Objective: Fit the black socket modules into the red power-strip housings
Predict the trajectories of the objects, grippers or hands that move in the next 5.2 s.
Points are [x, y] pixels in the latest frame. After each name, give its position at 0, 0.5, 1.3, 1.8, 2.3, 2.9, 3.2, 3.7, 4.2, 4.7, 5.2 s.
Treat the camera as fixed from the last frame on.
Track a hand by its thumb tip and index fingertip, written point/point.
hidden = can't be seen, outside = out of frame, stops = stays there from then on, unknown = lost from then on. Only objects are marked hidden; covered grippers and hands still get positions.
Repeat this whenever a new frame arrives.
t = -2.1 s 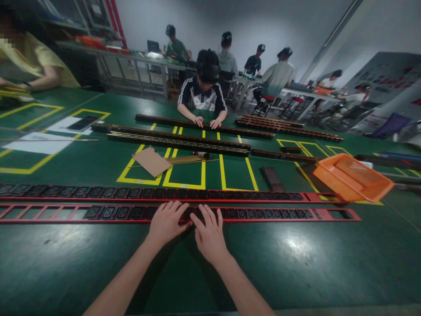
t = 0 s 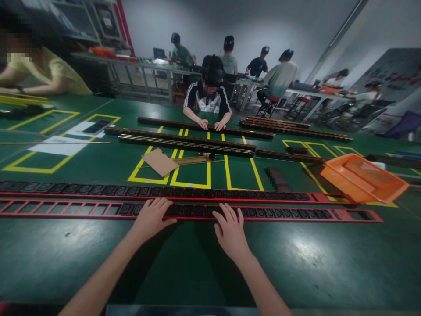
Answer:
red power-strip housing, partly filled with sockets: [189, 212] [196, 213] stops
left hand: [174, 218]/[173, 205] [196, 219]/[191, 206] stops
right hand: [220, 224]/[214, 213] [231, 226]/[231, 210] [229, 229]/[221, 213] [229, 229]/[221, 213] [229, 229]/[221, 213] [229, 229]/[221, 214] [229, 228]/[221, 213] [229, 229]/[221, 213] [222, 226]/[218, 212] [216, 228]/[210, 213] [217, 228]/[210, 214]

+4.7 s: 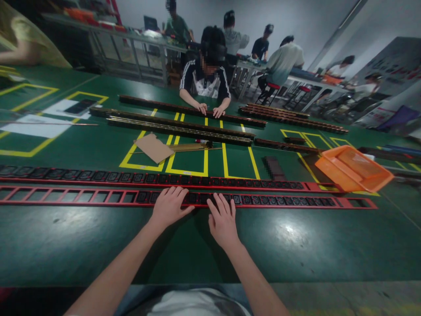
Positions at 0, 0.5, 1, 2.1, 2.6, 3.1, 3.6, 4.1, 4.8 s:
right hand: [213, 214]/[207, 200] [213, 214]/[207, 201] [214, 214]/[207, 201] [201, 214]/[199, 199] stops

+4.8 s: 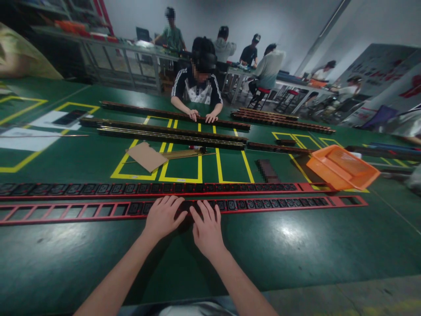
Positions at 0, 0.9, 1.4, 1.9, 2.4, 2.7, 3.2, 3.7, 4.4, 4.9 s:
left hand: [185, 210]/[184, 200] [185, 210]/[184, 201] [181, 211]/[183, 200] [143, 215]/[140, 201] [167, 213]/[164, 201] [174, 212]/[169, 200] stops
right hand: [197, 224]/[191, 208] [197, 224]/[190, 208] [197, 223]/[191, 209] [196, 224]/[191, 208] [211, 219]/[209, 206] [210, 222]/[206, 206] stops

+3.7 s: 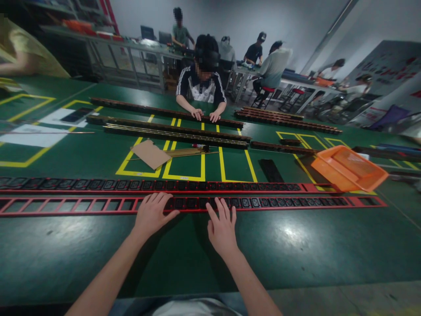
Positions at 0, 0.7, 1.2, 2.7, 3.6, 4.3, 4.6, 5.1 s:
right hand: [214, 221]/[207, 205] [214, 221]/[207, 205] [214, 221]/[207, 206] [199, 223]/[195, 206] [200, 223]/[195, 206] [186, 221]/[183, 205] stops

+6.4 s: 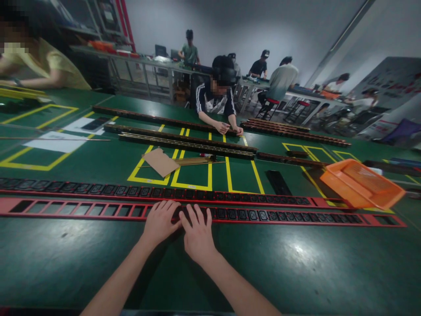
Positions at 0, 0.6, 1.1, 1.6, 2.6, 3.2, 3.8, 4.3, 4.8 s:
red power-strip housing, partly filled with sockets: [206, 214] [204, 214] [204, 214] [207, 215] [202, 246] [198, 254] [192, 250] [186, 250] [186, 250]
left hand: [181, 216]/[181, 207] [181, 216]/[180, 207] [180, 216]/[181, 207] [184, 220]/[181, 207] [152, 250]/[153, 232] [137, 259]/[144, 239] [175, 254]/[183, 237] [178, 211]/[182, 195] [179, 205]/[181, 194]
right hand: [185, 233]/[181, 213] [186, 233]/[179, 215] [186, 233]/[179, 215] [196, 226]/[194, 208] [224, 254]/[223, 236] [208, 262]/[205, 238] [250, 255]/[248, 237] [242, 237]/[239, 220] [259, 210]/[253, 194]

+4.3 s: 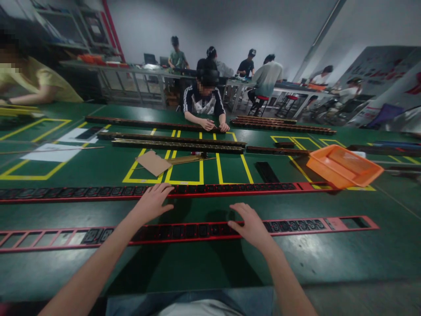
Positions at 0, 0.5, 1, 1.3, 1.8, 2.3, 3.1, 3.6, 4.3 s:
red power-strip housing, fully filled with sockets: [170, 191] [171, 192] [174, 201] [164, 204] [153, 203] [154, 202] [134, 202] [134, 201] [137, 199]
left hand: [171, 204]/[174, 189] [172, 200]/[174, 190] [163, 208]/[167, 196] [137, 211]/[144, 199] [120, 213]/[127, 199] [155, 213]/[162, 193] [148, 209]/[154, 197] [151, 208]/[153, 196] [183, 204]/[183, 194]
right hand: [231, 221]/[228, 207] [248, 198]/[242, 183] [250, 206]/[244, 194] [229, 208]/[225, 196] [208, 212]/[207, 198] [193, 211]/[194, 195] [232, 206]/[230, 192] [231, 204]/[229, 194] [218, 207]/[212, 194]

